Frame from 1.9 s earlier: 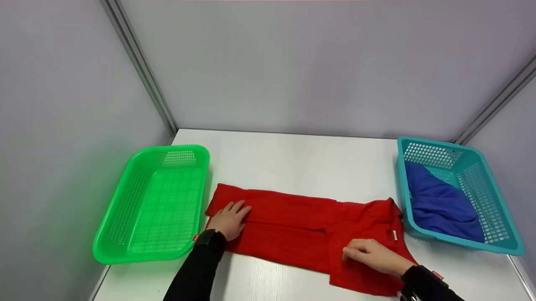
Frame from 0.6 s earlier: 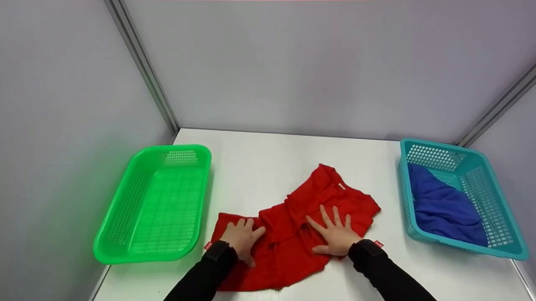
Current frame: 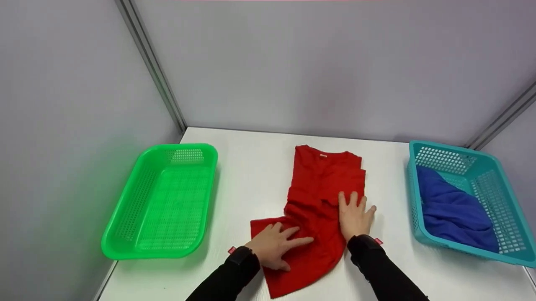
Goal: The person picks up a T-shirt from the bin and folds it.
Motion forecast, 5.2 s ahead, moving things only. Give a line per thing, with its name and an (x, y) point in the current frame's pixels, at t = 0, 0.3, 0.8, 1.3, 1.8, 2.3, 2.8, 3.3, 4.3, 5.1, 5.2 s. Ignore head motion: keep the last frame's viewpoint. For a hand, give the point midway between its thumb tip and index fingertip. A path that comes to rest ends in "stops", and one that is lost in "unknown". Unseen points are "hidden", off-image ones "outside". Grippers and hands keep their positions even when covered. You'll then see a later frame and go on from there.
red T-shirt: (317, 213) (320, 211) (326, 203) (326, 189) (332, 192) (333, 196) (332, 198) (333, 197) (334, 211) (332, 205) (332, 204)
left hand: (300, 255) (300, 251) (305, 230) (296, 230) (295, 234) (300, 243) (306, 245) (309, 248) (316, 235) (309, 196) (309, 196)
right hand: (341, 200) (328, 212) (314, 243) (328, 224) (345, 229) (324, 248) (353, 248) (367, 254) (363, 243) (354, 202) (354, 203)

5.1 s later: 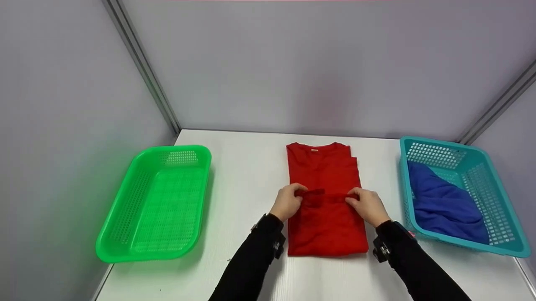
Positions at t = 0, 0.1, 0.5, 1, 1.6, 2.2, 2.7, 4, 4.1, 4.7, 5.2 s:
red T-shirt: (325, 202) (325, 202) (325, 202) (325, 202) (325, 202) (323, 185) (320, 188) (314, 227) stops
left hand: (302, 194) (302, 194) (295, 191) (297, 247) (287, 247) (288, 211) (285, 200) (274, 195) (275, 195) (278, 197) (275, 204)
right hand: (347, 199) (347, 199) (349, 199) (344, 247) (356, 254) (368, 216) (368, 202) (342, 193) (342, 193) (341, 199) (342, 214)

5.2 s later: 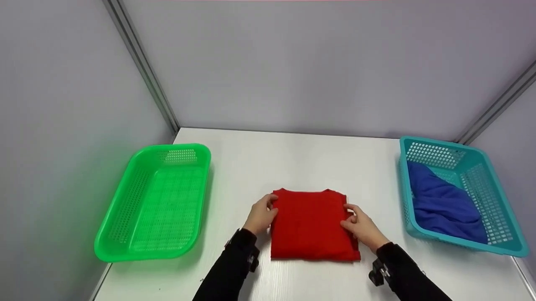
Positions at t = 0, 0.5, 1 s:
left hand: (275, 203) (275, 219) unknown
right hand: (342, 213) (347, 227) unknown

